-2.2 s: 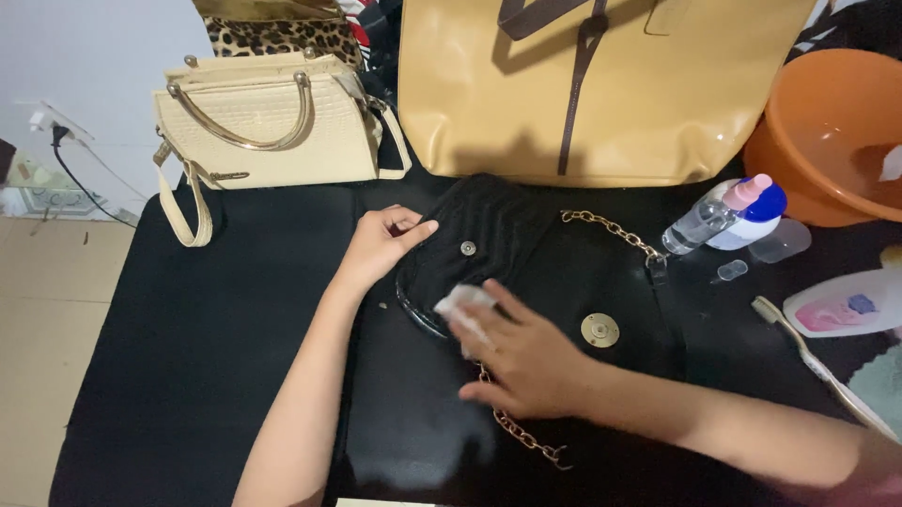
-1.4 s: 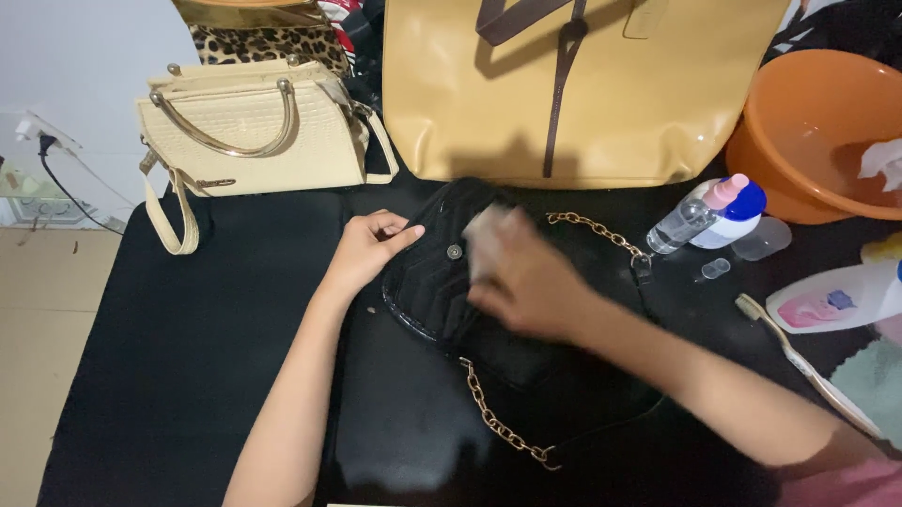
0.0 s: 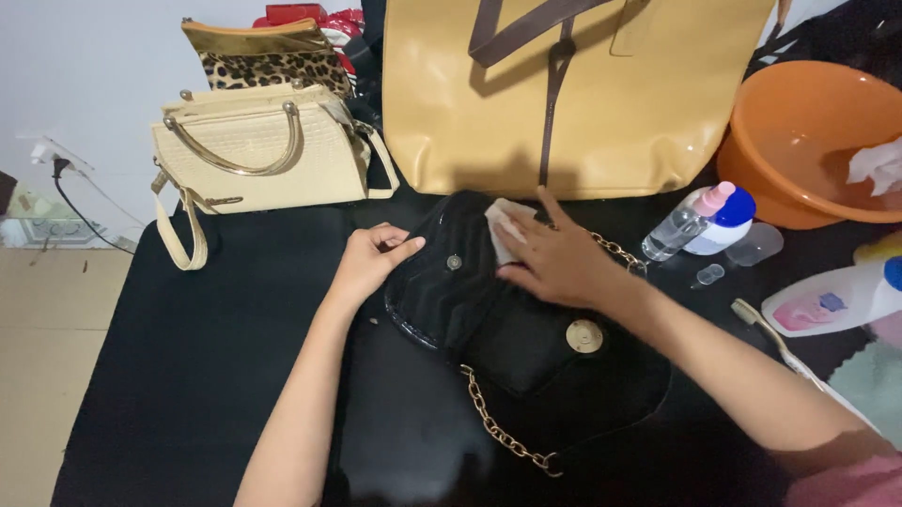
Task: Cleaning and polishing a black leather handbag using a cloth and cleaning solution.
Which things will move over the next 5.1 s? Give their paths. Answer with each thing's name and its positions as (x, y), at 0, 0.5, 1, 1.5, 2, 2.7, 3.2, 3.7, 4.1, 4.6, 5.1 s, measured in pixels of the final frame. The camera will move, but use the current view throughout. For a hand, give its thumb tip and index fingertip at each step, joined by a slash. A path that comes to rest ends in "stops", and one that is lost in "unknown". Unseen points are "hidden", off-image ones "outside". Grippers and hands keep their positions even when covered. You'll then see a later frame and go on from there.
white cleaning wipe: (507, 228) (497, 223) (487, 229) (454, 278) (416, 280) (431, 325) (431, 326) (457, 298) (437, 320) (445, 299) (458, 270)
left hand: (422, 245)/(418, 245) (421, 246)/(417, 244) (421, 242)/(418, 247) (400, 211)/(419, 243) (398, 210)/(414, 247) (420, 246)/(416, 248) stops
right hand: (499, 283)/(492, 237) (481, 270)/(475, 232) (478, 278)/(467, 229) (461, 321)/(446, 287) (418, 349)/(402, 291) (434, 385)/(418, 339) (424, 397)/(414, 341) (435, 364)/(445, 307) (431, 384)/(425, 327) (431, 360)/(430, 307) (439, 317)/(439, 280)

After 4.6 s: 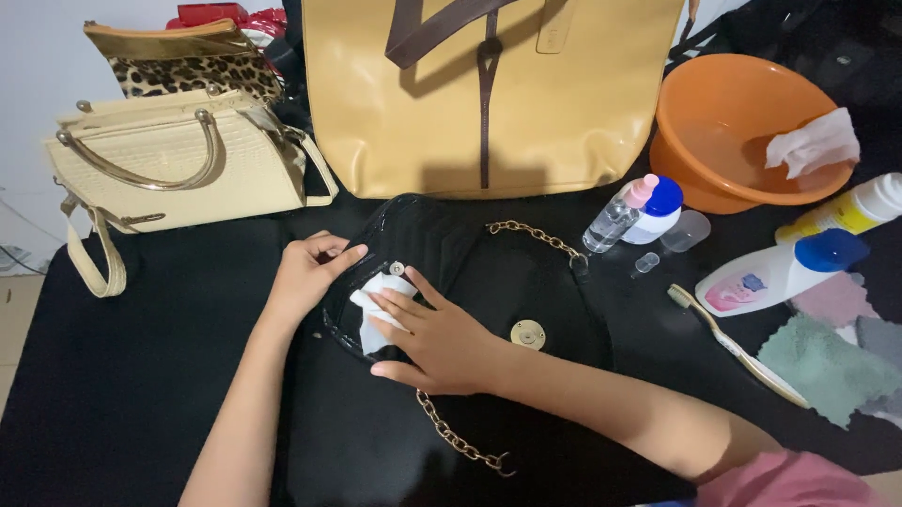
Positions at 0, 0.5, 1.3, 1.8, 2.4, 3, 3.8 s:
white cleaning wipe: (382, 308) (394, 278) (374, 304) (370, 337) (396, 335) (357, 319) (373, 256)
left hand: (362, 251)/(360, 255) (363, 252)/(359, 255) (363, 252)/(357, 259) (360, 253)/(357, 256) (361, 254)/(357, 255) (332, 227)/(353, 262) (329, 221)/(354, 254)
right hand: (368, 373)/(368, 317) (375, 328)/(376, 289) (373, 370)/(364, 319) (381, 395)/(359, 344) (404, 396)/(391, 340) (371, 375)/(356, 330) (353, 330)/(357, 272)

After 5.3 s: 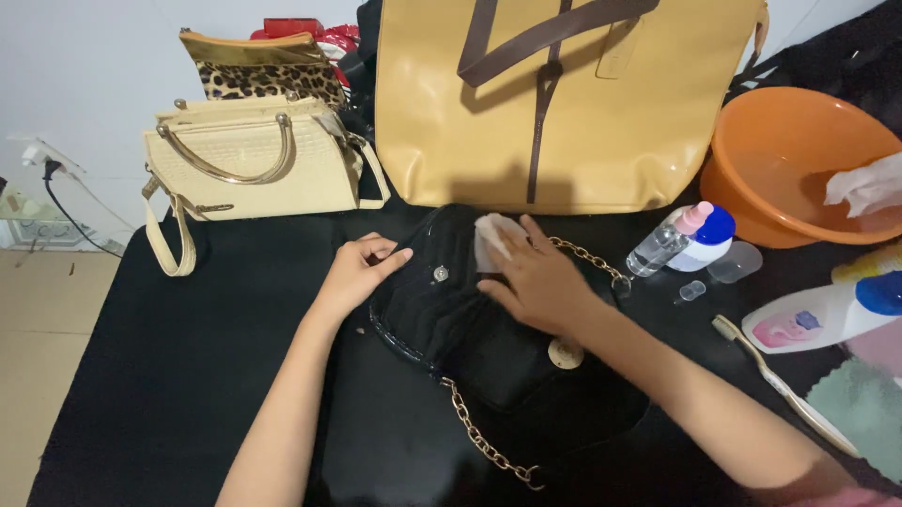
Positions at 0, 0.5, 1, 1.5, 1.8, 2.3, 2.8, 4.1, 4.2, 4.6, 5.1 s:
black quilted handbag with gold chain: (481, 314) (481, 315) (478, 317) (480, 318) (481, 316) (481, 316) (468, 320) (512, 360) stops
white cleaning wipe: (495, 241) (398, 309) (401, 332) (442, 365) (572, 334) (640, 349) (640, 386) (550, 299) (524, 343) (551, 287) (543, 308)
left hand: (405, 256)/(405, 256) (386, 227)/(404, 257) (406, 244)/(375, 272) (403, 241)/(373, 268) (375, 236)/(375, 209) (452, 367)/(457, 341) (421, 324)/(444, 322) (496, 238)/(543, 292) (493, 239)/(548, 293) stops
right hand: (474, 294)/(480, 252) (391, 377)/(379, 325) (402, 404)/(386, 344) (446, 420)/(429, 381) (617, 303)/(570, 306) (678, 355)/(657, 327) (682, 401)/(654, 373) (527, 395)/(518, 317) (534, 454)/(500, 363) (547, 358)/(532, 292) (530, 412)/(511, 323)

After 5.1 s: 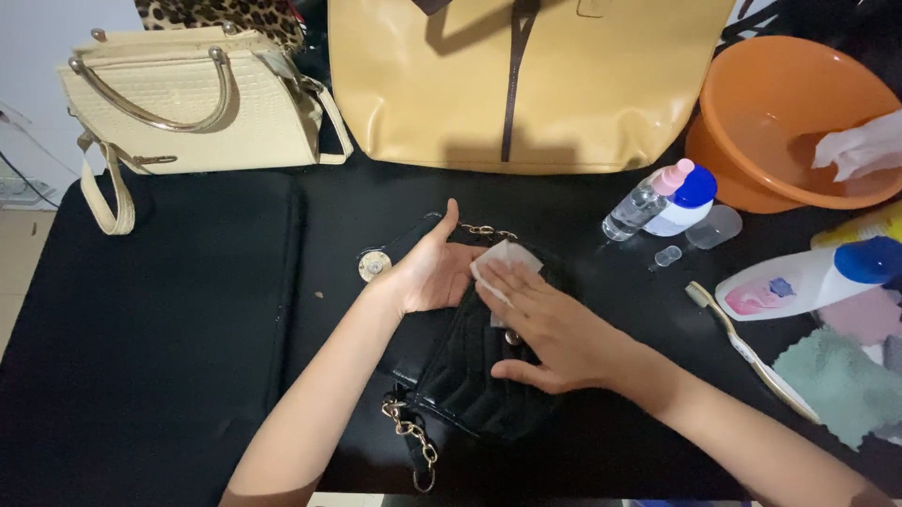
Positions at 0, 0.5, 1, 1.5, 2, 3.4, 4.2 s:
white cleaning wipe: (505, 273) (476, 335) (475, 408) (481, 288) (504, 253) (532, 262) (471, 350)
right hand: (486, 380)/(471, 289) (472, 444)/(445, 351) (519, 392)/(459, 398) (481, 376)/(448, 309) (490, 324)/(481, 257) (531, 319)/(511, 264) (476, 425)/(450, 344)

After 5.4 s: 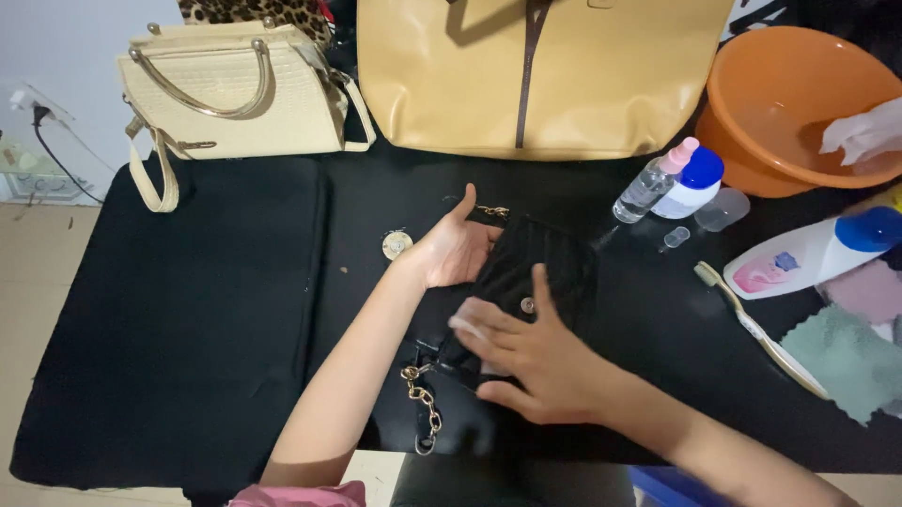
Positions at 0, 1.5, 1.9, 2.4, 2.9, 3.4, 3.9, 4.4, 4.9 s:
white cleaning wipe: (478, 327) (563, 255) (566, 255) (562, 252) (544, 240) (537, 239) (533, 254) (526, 287) (515, 330)
right hand: (479, 396)/(452, 330) (566, 315)/(546, 258) (559, 307)/(545, 246) (551, 305)/(541, 244) (537, 288)/(519, 238) (531, 293)/(513, 236) (533, 309)/(511, 260) (532, 336)/(499, 294) (524, 386)/(489, 337)

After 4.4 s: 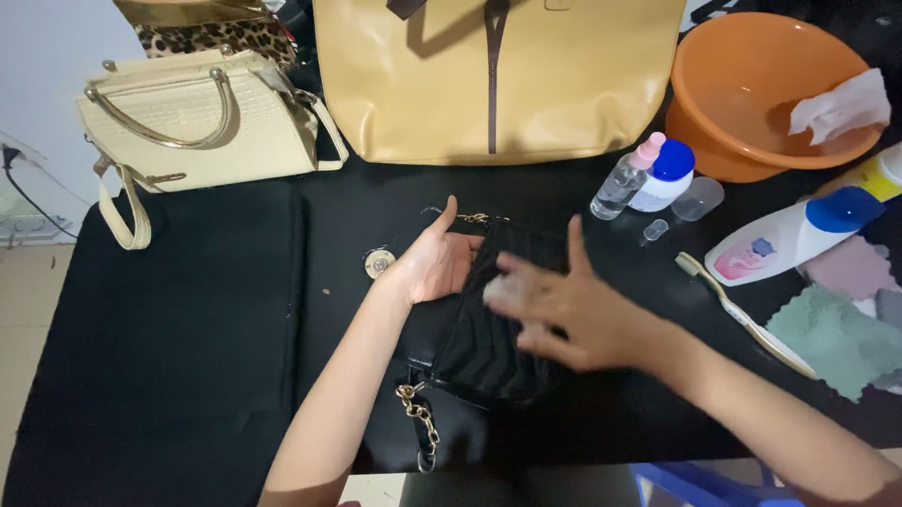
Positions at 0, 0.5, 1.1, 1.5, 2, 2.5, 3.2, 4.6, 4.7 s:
black quilted handbag with gold chain: (481, 306) (482, 308) (481, 304) (483, 306) (487, 308) (484, 304) (486, 257) (503, 278) (503, 279)
white cleaning wipe: (507, 297) (499, 343) (495, 313) (503, 354) (517, 376) (543, 302) (479, 176) (507, 237) (510, 242)
left hand: (452, 197)/(511, 249) (456, 198)/(512, 253) (456, 194)/(512, 250) (457, 194)/(513, 252) (461, 199)/(520, 252) (465, 203)/(518, 246) (422, 219)/(456, 182) (428, 241)/(478, 195) (429, 239)/(477, 195)
right hand: (516, 347)/(481, 306) (511, 399)/(474, 352) (502, 368)/(467, 317) (515, 425)/(477, 357) (543, 462)/(495, 384) (541, 363)/(524, 292) (442, 246)/(461, 168) (485, 316)/(488, 226) (487, 318)/(492, 229)

